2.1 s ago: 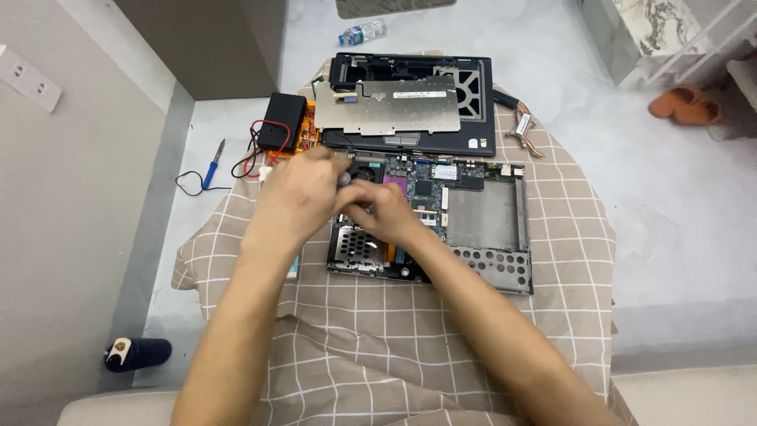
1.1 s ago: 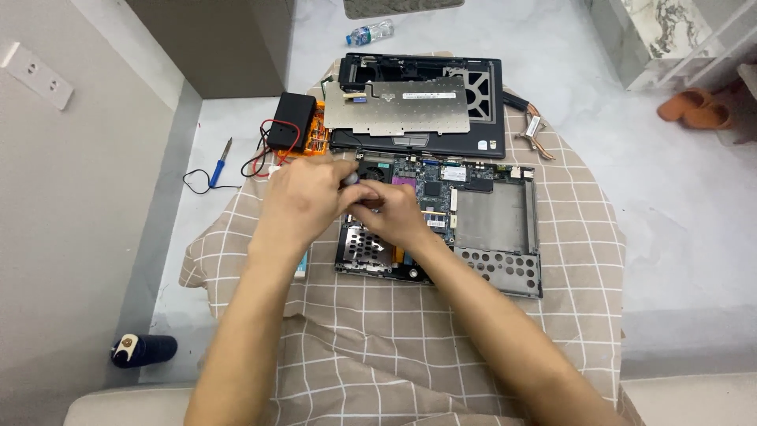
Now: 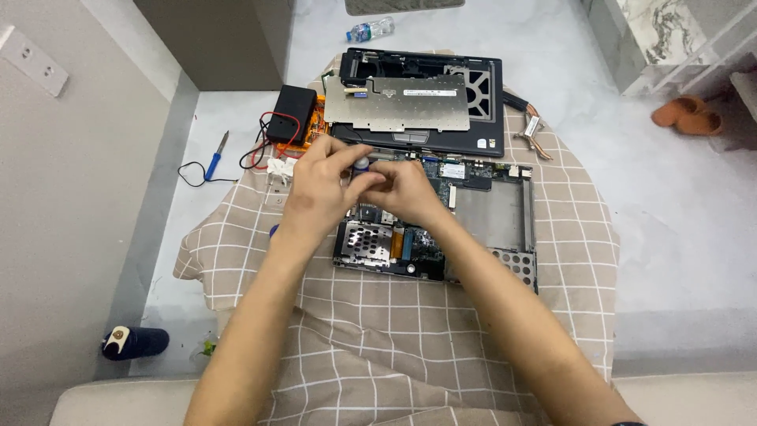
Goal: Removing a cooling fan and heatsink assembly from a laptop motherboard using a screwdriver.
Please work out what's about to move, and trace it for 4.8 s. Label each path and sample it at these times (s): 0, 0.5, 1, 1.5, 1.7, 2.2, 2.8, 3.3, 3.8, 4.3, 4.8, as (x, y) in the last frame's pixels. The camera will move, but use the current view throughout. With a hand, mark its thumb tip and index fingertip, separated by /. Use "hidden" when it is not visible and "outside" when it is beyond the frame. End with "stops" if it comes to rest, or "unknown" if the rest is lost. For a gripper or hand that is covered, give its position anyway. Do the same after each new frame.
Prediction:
blue-handled screwdriver: (361, 170) (358, 180) (355, 178) (282, 154) (273, 163) (265, 168) (317, 231) (342, 236) stops
left hand: (377, 178)/(372, 150) (360, 182)/(366, 147) (359, 181)/(360, 144) (286, 149)/(269, 109) (279, 158)/(259, 121) (270, 166)/(253, 127) (321, 237)/(318, 208) (345, 243)/(349, 217) (345, 247)/(350, 222) (340, 246)/(342, 221) (325, 244)/(345, 219)
right hand: (360, 198)/(367, 188) (372, 231)/(367, 214) (362, 227)/(361, 221) (318, 212)/(318, 205) (299, 211)/(307, 202) (301, 206)/(304, 202) (366, 265)/(367, 233) (368, 257)/(368, 229) (368, 256)/(368, 231) (368, 256)/(368, 235) (359, 264)/(359, 253)

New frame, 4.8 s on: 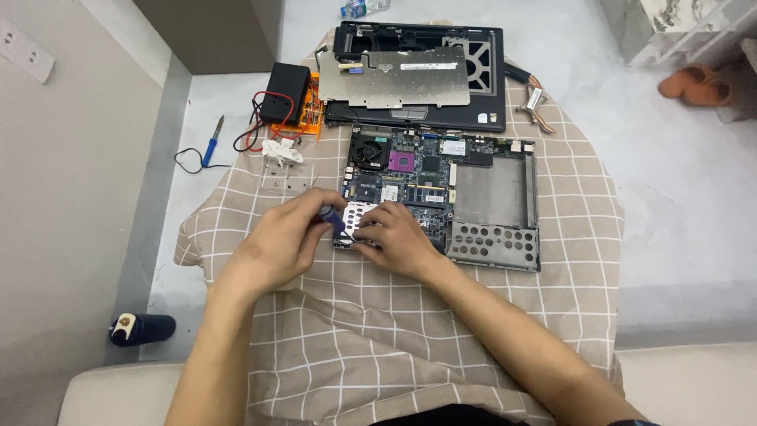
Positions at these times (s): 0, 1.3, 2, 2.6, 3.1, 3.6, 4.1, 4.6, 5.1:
blue-handled screwdriver: (336, 221) (323, 227) (332, 225) (345, 212) (338, 209) (341, 218) (342, 208) (345, 200) (343, 208)
left hand: (322, 226)/(342, 199) (324, 226)/(317, 213) (327, 234)/(328, 214) (348, 222)/(328, 206) (355, 209)/(330, 206) (338, 223)/(353, 220) (350, 222)/(364, 199) (374, 208)/(343, 191) (362, 209)/(347, 183)
right hand: (359, 246)/(359, 235) (372, 259)/(359, 245) (375, 247)/(368, 237) (347, 229)/(346, 221) (340, 244)/(342, 202) (349, 231)/(337, 224) (353, 222)/(348, 214) (340, 221)/(348, 207) (339, 247)/(344, 202)

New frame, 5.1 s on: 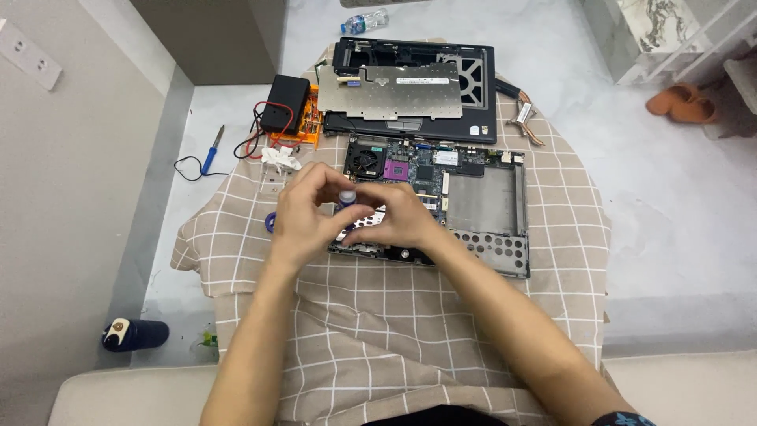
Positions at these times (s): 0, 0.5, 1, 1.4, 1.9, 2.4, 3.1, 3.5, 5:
blue-handled screwdriver: (348, 206) (340, 206) (352, 200) (352, 201) (354, 202) (352, 205) (347, 202) (297, 184) (353, 192)
left hand: (366, 207)/(352, 183) (355, 189)/(345, 184) (352, 194)/(362, 164) (362, 199)/(361, 171) (384, 205)/(367, 192) (365, 213)/(364, 177) (368, 207)/(357, 173) (319, 188)/(288, 149) (366, 195)/(366, 172)
right hand: (343, 244)/(348, 201) (363, 268)/(347, 216) (370, 260)/(352, 230) (372, 258)/(357, 224) (354, 242)/(360, 208) (364, 234)/(357, 214) (363, 245)/(362, 236) (348, 228)/(350, 223) unknown

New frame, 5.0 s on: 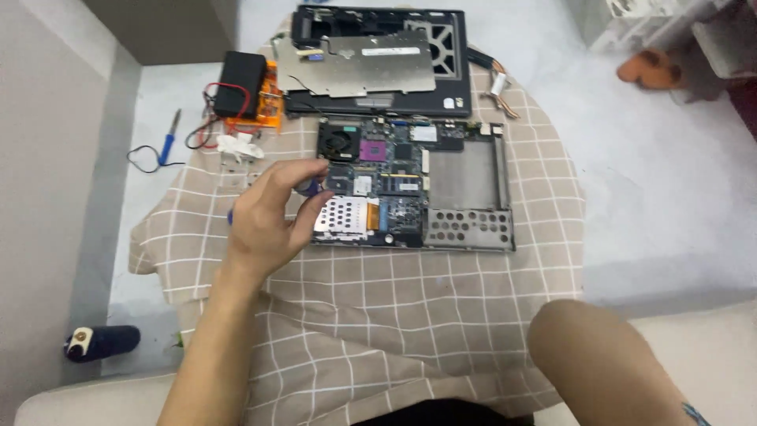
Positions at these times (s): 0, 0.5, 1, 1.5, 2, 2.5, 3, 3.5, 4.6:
blue-handled screwdriver: (313, 187) (319, 190) (306, 195) (296, 195) (301, 188) (310, 186) (288, 186) (278, 191) hidden
left hand: (329, 189)/(325, 164) (337, 192)/(331, 165) (327, 195)/(316, 166) (315, 194)/(295, 163) (318, 189)/(292, 154) (326, 187)/(301, 151) (305, 186)/(270, 149) (295, 191)/(258, 154) (337, 247)/(329, 201)

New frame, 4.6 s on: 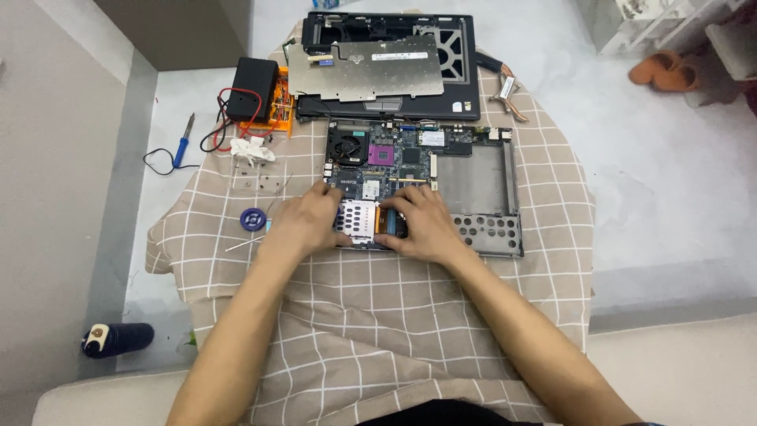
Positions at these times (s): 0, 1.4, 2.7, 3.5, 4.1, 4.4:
blue-handled screwdriver: hidden (319, 191) (341, 186) (357, 192) (349, 189) (350, 189)
left hand: (343, 246)/(337, 201) (337, 200)/(337, 192) (356, 203)/(346, 198) (374, 204)/(354, 192) (359, 194)/(345, 196) (359, 195)/(346, 197)
right hand: (381, 241)/(384, 208) (374, 238)/(383, 205) (392, 229)/(384, 212) (376, 243)/(382, 202) stops

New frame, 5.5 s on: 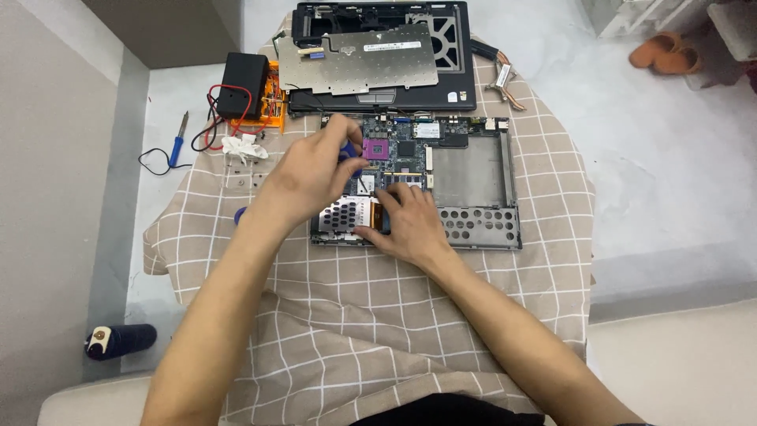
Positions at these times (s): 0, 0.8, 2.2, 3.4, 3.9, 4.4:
blue-handled screwdriver: (352, 160) (357, 165) (358, 181) (361, 177) (362, 183) (326, 175)
left hand: (358, 163)/(355, 140) (364, 172)/(359, 155) (362, 189)/(361, 175) (361, 183)/(368, 172) (355, 189)/(368, 179) (334, 173)/(309, 142)
right hand: (358, 229)/(374, 196) (361, 226)/(377, 195) (372, 207)/(372, 194) stops

